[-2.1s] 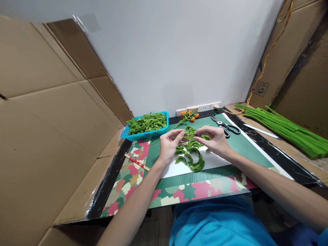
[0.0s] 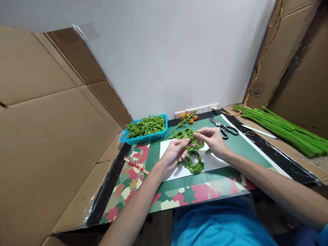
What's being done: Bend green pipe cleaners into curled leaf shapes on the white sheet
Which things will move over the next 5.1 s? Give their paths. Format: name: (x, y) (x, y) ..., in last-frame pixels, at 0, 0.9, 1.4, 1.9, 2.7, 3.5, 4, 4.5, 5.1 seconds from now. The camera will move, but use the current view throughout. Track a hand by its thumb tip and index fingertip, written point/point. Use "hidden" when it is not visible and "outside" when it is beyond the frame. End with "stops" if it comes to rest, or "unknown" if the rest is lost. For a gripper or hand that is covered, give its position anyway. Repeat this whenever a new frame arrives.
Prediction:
left hand: (190, 139)/(193, 143) (193, 141)/(192, 145) (192, 143)/(192, 148) (189, 143)/(190, 137) (186, 139)/(185, 136) (184, 139)/(185, 136) (184, 138)/(182, 135) (185, 136)/(176, 126) (187, 138)/(183, 134)
right hand: (194, 136)/(194, 137) (196, 132)/(197, 134) (196, 133)/(197, 134) (195, 133)/(195, 135) (196, 133)/(196, 134) (196, 133)/(197, 135) (194, 137)/(195, 138) (190, 143)/(192, 146) (193, 141)/(195, 144)

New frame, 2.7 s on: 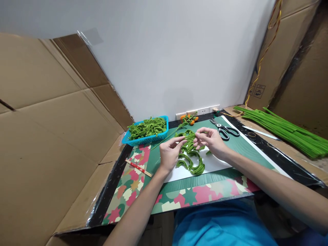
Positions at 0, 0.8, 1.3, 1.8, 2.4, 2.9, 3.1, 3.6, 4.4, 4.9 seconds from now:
black-handled scissors: (224, 129) (224, 129) (224, 129) (224, 129) (224, 129) (222, 128) (220, 126) (215, 116) (198, 134) (197, 134)
short green pipe cleaner piece: (190, 137) (190, 138) (189, 137) (186, 142) (189, 139) (182, 138) (176, 136) (178, 136) (172, 139) (172, 140)
left hand: (187, 140)/(186, 138) (184, 141)/(185, 138) (185, 139)/(183, 136) (185, 137)/(177, 127) (187, 139)/(184, 135) (181, 134)/(180, 136) (178, 131)/(176, 136) (181, 134)/(179, 133) (176, 133)/(176, 130) (175, 133)/(176, 130)
right hand: (196, 134)/(196, 136) (196, 134)/(198, 136) (195, 138)/(195, 139) (191, 145)/(192, 148) (194, 142)/(196, 145) (220, 128)/(221, 125) (220, 130)/(222, 125) (219, 122)/(217, 112) (205, 138)/(196, 126) (207, 138)/(196, 126)

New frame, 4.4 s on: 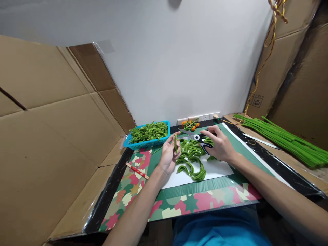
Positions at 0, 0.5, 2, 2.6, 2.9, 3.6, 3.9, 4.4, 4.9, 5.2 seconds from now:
black-handled scissors: (200, 139) (200, 139) (199, 140) (199, 141) (199, 142) (201, 145) stops
short green pipe cleaner piece: (176, 143) (176, 144) (178, 144) (181, 144) (182, 144) (184, 145) stops
left hand: (180, 138)/(179, 135) (179, 137)/(179, 135) (181, 138)/(182, 142) (185, 140)/(186, 147) (186, 141)/(187, 147) (190, 144)/(190, 144) stops
right hand: (207, 143)/(199, 132) (209, 144)/(199, 132) (208, 141)/(200, 134) (207, 143)/(197, 134) (207, 143)/(199, 137) (208, 146)/(201, 139) (208, 147)/(202, 141) (208, 148)/(201, 140) (209, 150)/(203, 142) (209, 150)/(203, 142)

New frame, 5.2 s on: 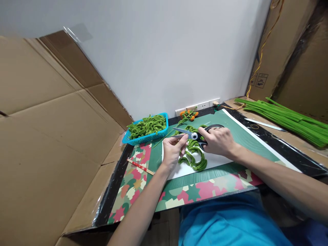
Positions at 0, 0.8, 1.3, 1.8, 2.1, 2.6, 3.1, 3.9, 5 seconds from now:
black-handled scissors: (198, 137) (199, 133) (218, 112) (220, 122) (221, 123) (221, 125) (220, 125) (224, 127) (224, 127)
short green pipe cleaner piece: (182, 138) (181, 136) (171, 139) (167, 138) (161, 142) (163, 147) (166, 149) stops
left hand: (187, 135)/(188, 137) (186, 133)/(186, 136) (173, 128)/(179, 132) (172, 134)/(173, 136) (168, 142)/(168, 137) (165, 137)/(168, 142) (164, 132)/(166, 138) (189, 141)/(188, 153) (194, 144)/(192, 145)
right hand: (208, 140)/(201, 132) (207, 136)/(201, 129) (218, 118)/(215, 106) (224, 124)/(222, 120) (224, 126)/(222, 121) (224, 127)/(223, 125) (223, 128)/(222, 125) (192, 146)/(189, 146) (197, 143)/(195, 145)

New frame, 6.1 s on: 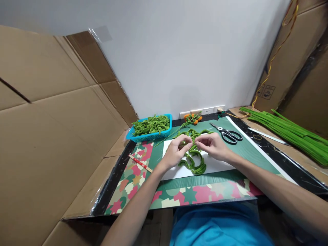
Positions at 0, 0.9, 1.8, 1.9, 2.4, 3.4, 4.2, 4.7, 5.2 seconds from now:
short green pipe cleaner piece: (194, 142) (193, 142) (193, 143) (194, 143) (196, 142) (196, 143) (194, 140) (200, 132) (198, 141)
left hand: (194, 143)/(193, 145) (195, 142)/(192, 143) (195, 142)/(192, 146) (194, 142)/(192, 147) (196, 143)/(195, 147) (198, 145)/(195, 146) (196, 144)/(195, 146) (196, 147)/(194, 134) (198, 152)/(199, 136)
right hand: (195, 144)/(194, 147) (194, 140)/(194, 143) (196, 145)/(194, 146) (197, 144)/(195, 146) (197, 140)/(199, 145) (197, 141)/(199, 145) (194, 139)/(193, 138) (197, 135)/(199, 133) (195, 145)/(199, 143)

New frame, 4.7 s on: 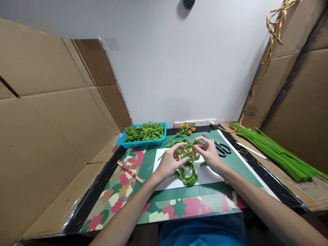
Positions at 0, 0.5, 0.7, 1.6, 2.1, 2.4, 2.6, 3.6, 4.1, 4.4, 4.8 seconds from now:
short green pipe cleaner piece: (195, 143) (192, 152) (192, 153) (187, 150) (189, 150) (190, 151) (190, 151) (189, 155) (189, 157) (190, 156) (190, 153)
left hand: (190, 158)/(188, 145) (192, 163)/(193, 147) (192, 161)/(194, 151) (188, 150)/(188, 151) (189, 150)/(187, 152) (192, 151)/(187, 155) (191, 152)/(188, 156) (193, 156)/(189, 159) (193, 157)/(189, 160) (193, 157)/(190, 160) (190, 152)/(189, 155)
right hand: (192, 146)/(194, 144) (189, 155)/(194, 154) (190, 155)/(194, 154) (188, 152)/(190, 151) (189, 152)/(190, 153) (191, 156)/(190, 154) (191, 155)/(191, 154) (191, 154)/(187, 154) (191, 156)/(188, 157) (191, 155)/(190, 156) (193, 150)/(192, 151)

